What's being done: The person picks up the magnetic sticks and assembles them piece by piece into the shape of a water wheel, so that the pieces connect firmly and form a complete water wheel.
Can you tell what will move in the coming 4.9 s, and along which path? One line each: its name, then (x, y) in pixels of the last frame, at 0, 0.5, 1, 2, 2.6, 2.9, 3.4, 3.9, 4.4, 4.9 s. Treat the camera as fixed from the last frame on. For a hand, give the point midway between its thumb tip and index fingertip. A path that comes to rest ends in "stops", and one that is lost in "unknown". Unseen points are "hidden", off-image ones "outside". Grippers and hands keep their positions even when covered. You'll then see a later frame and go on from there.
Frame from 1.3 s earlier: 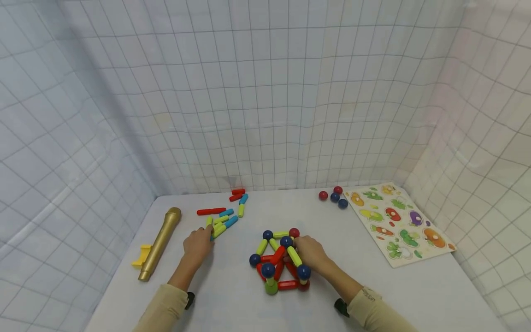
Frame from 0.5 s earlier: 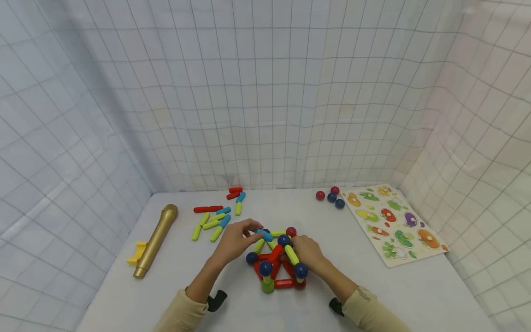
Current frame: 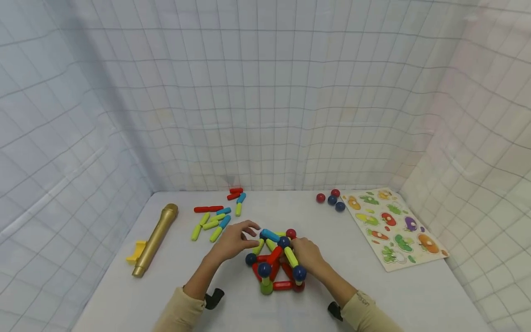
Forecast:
lime green magnetic stick: (216, 234) hidden hidden (253, 251) (251, 255) stops
dark blue magnetic ball: (340, 207) (340, 207) (340, 207) (340, 207) (338, 207) (330, 211) (264, 224) (254, 238) (252, 245) (253, 244)
left hand: (249, 234) (217, 228) (211, 228) (248, 255) (246, 261) stops

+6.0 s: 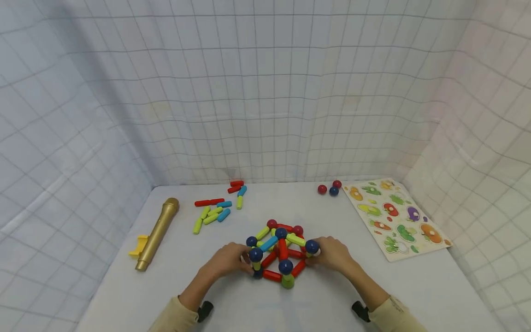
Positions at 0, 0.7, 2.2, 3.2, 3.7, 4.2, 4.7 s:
lime green magnetic stick: (256, 266) (262, 280) stops
dark blue magnetic ball: (256, 255) (261, 270) stops
blue magnetic stick: (223, 215) (228, 212) (269, 232) stops
lime green magnetic stick: (211, 219) hidden hidden (254, 237) (252, 253) stops
dark blue magnetic ball: (334, 192) (334, 192) (334, 192) (334, 192) (331, 194) (323, 195) (260, 220)
left hand: (244, 261) (222, 210) (206, 217) (248, 240) (248, 258) stops
right hand: (298, 257) (300, 254) (301, 254) (305, 246) (321, 191) (312, 197) (253, 221)

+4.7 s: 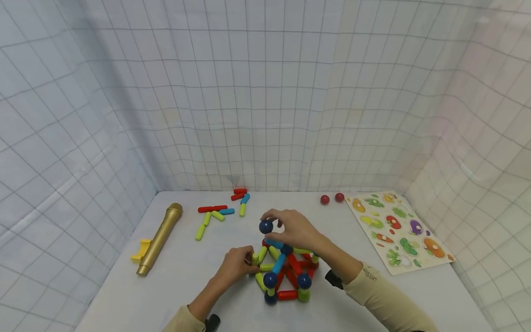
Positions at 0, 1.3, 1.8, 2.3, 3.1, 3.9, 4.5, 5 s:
blue magnetic stick: (280, 264) (279, 262) (276, 259) (275, 254) stops
lime green magnetic stick: (270, 291) (272, 288) (268, 284) (264, 279) stops
dark blue magnetic ball: (270, 280) (271, 277) (267, 273) (264, 269) stops
dark blue magnetic ball: (265, 226) (254, 247) (254, 242) (253, 237) stops
lime green magnetic stick: (207, 219) (207, 219) (207, 219) (211, 221) (216, 226) (258, 259) (260, 254) (258, 249)
lime green magnetic stick: (200, 232) (200, 232) (200, 232) (200, 232) (200, 232) (200, 232) (200, 232) (223, 231)
left hand: (249, 266) (248, 263) (248, 256) (206, 226) (211, 226) (246, 244) (247, 236) (197, 219)
right hand: (258, 228) (308, 237) (304, 261) stops

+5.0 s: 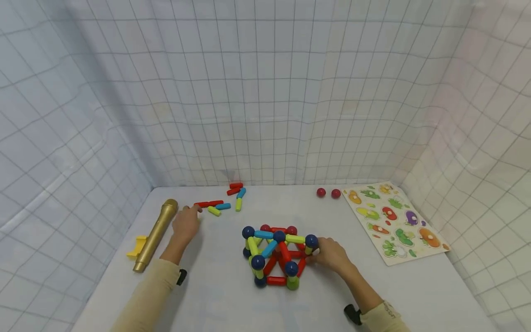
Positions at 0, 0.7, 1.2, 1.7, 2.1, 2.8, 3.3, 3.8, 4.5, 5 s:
lime green magnetic stick: (215, 225) (238, 227) (272, 265) (275, 265) (275, 265) (271, 264) stops
lime green magnetic stick: (214, 211) (214, 211) (214, 211) (214, 211) (214, 211) (214, 211) (214, 213) (235, 199) (298, 255) (296, 257)
left hand: (193, 216) (230, 228) (262, 266) (265, 268) (265, 266) (251, 259) (207, 214) (233, 201) (301, 235) (299, 241)

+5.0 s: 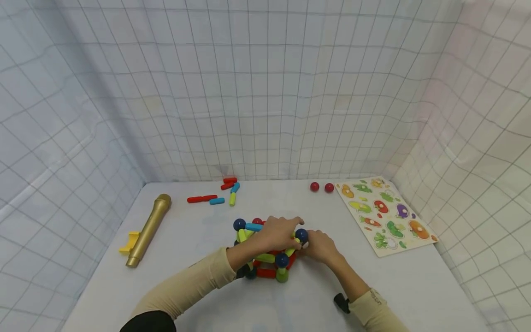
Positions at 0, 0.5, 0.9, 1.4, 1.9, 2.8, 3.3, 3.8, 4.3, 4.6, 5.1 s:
magnetic stick-and-ball water wheel assembly: (270, 251) (270, 251) (270, 249) (271, 249) (270, 249) (271, 249) (270, 238) (269, 226) stops
blue magnetic stick: (259, 242) (259, 242) (260, 242) (261, 243) (261, 244) (262, 244) (262, 236) stops
dark blue magnetic ball: (247, 255) (247, 255) (248, 255) (250, 257) (251, 257) (251, 259) (252, 251) stops
blue magnetic stick: (254, 227) (254, 227) (255, 228) (255, 229) (254, 229) (255, 230) (254, 222) stops
dark blue magnetic ball: (239, 225) (239, 225) (239, 225) (239, 227) (239, 228) (239, 229) (238, 222) (237, 216) stops
lime green magnetic stick: (265, 258) (265, 258) (266, 258) (268, 259) (269, 259) (269, 260) (269, 252) stops
lime green magnetic stick: (290, 251) (292, 247) (293, 248) (294, 247) (295, 247) (295, 247) (294, 238) stops
left hand: (294, 235) (224, 207) (237, 220) (239, 225) (235, 220) (232, 240) (230, 228) (230, 216) (231, 216) (232, 212) (235, 210)
right hand: (289, 248) (295, 232) (287, 222) (286, 224) (286, 224) (286, 241) (285, 226) (284, 216) stops

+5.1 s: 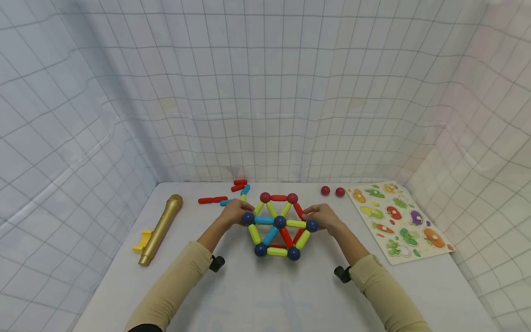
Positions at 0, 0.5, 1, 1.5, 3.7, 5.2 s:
magnetic stick-and-ball water wheel assembly: (280, 226) (278, 225) (278, 228) (278, 233) (278, 242) (278, 245)
blue magnetic stick: (270, 236) (269, 237) (269, 244) (270, 250) (270, 266) hidden
dark blue magnetic ball: (261, 250) (260, 251) (260, 258) (261, 263) (261, 275) hidden
blue magnetic stick: (265, 220) (262, 222) (262, 228) (262, 236) (264, 254) (260, 263)
lime green magnetic stick: hidden hidden hidden (248, 226) (248, 238) (245, 245)
dark blue magnetic ball: (248, 219) (245, 221) (245, 228) (245, 235) (247, 254) (242, 261)
lime green magnetic stick: (255, 234) (253, 236) (252, 243) (253, 249) (254, 265) hidden
lime green magnetic stick: (277, 252) (276, 252) (276, 259) (277, 264) (276, 276) hidden
lime green magnetic stick: (303, 240) (301, 240) (302, 247) (303, 252) (301, 268) hidden
left hand: (246, 212) (245, 209) (244, 212) (243, 215) (262, 221) (266, 229)
right hand: (294, 215) (293, 211) (293, 213) (294, 215) (277, 224) (253, 289)

